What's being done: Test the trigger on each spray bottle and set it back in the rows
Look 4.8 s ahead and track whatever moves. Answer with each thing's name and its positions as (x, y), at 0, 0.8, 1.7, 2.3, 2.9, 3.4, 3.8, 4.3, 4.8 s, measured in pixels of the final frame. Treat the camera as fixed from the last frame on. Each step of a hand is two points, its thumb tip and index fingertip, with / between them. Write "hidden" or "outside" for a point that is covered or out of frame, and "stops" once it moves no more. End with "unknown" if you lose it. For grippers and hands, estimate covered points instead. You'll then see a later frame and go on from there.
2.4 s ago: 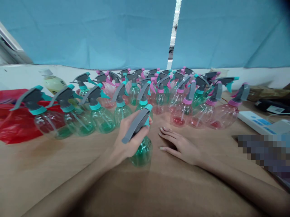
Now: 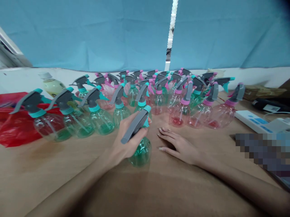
green spray bottle: (140, 143) (148, 143) (168, 127) (162, 111) stops
pink spray bottle: (181, 110) (181, 110) (181, 110) (181, 110) (181, 110) (181, 110) (182, 108) (181, 109) (176, 135)
left hand: (144, 129)/(149, 126) (155, 124)/(157, 118) (181, 113)/(174, 98) (155, 142)/(157, 135) (155, 144)/(158, 139) (155, 143)/(158, 138) (154, 141)/(157, 137) (153, 140)/(155, 137) (171, 137)/(166, 122)
right hand: (162, 151)/(157, 134) (162, 153)/(157, 136) (161, 139)/(167, 115) (159, 120)/(164, 103) (161, 116)/(165, 95) (189, 115)/(187, 107) (183, 110)/(190, 96) (179, 109)/(183, 104) (173, 139)/(179, 130)

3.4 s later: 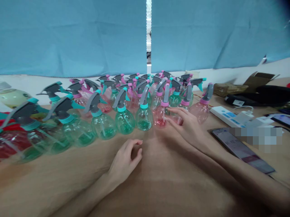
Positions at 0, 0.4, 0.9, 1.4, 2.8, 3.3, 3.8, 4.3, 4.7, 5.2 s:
pink spray bottle: (162, 112) (163, 111) (163, 112) (158, 140) hidden (114, 159) stops
left hand: (138, 149)/(141, 144) (137, 148)/(140, 143) (136, 147)/(139, 143) (151, 143)/(146, 128) unknown
right hand: (168, 119)/(166, 111) (163, 114)/(169, 100) (160, 112)/(164, 107) (153, 145)/(160, 134) (142, 163)/(139, 145) (144, 161)/(139, 146) stops

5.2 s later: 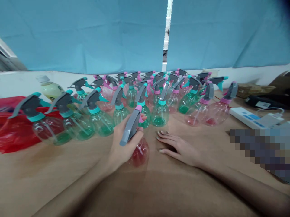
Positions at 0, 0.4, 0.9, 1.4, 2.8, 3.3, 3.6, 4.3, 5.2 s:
left hand: (142, 129)/(144, 117) (141, 130)/(144, 118) (140, 132)/(142, 127) (139, 132)/(142, 130) (142, 129)/(145, 121) (142, 129)/(145, 120) (142, 129)/(145, 121) (141, 129)/(143, 124) (141, 129)/(144, 122)

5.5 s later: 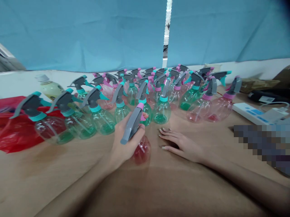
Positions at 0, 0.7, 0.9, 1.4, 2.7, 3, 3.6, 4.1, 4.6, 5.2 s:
left hand: (144, 125)/(146, 118) (144, 125)/(147, 118) (144, 125)/(146, 118) (144, 126)/(146, 118) (143, 128)/(144, 127) (143, 127)/(147, 120) (144, 127)/(147, 118) (145, 126)/(147, 119) (145, 127)/(147, 118) (146, 128)/(148, 114)

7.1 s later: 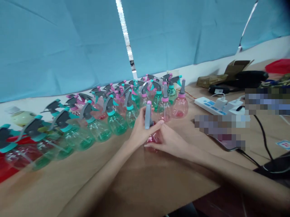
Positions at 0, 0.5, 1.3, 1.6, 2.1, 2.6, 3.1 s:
pink spray bottle: (152, 133) (150, 115) (147, 110) stops
pink spray bottle: (164, 107) (164, 107) (164, 107) (164, 107) (164, 106) (167, 120) (136, 142)
left hand: (161, 122)/(153, 107) (143, 135)/(141, 129) (148, 135)/(149, 131) (157, 125)/(157, 121) (156, 123)/(157, 118) (161, 124)/(158, 117) (144, 130)/(139, 115)
right hand: (147, 144)/(149, 127) (148, 123)/(151, 113) (154, 116)/(156, 104) (168, 109)/(170, 101) (161, 109)/(164, 98) (164, 125)/(167, 113) (133, 154)/(139, 137)

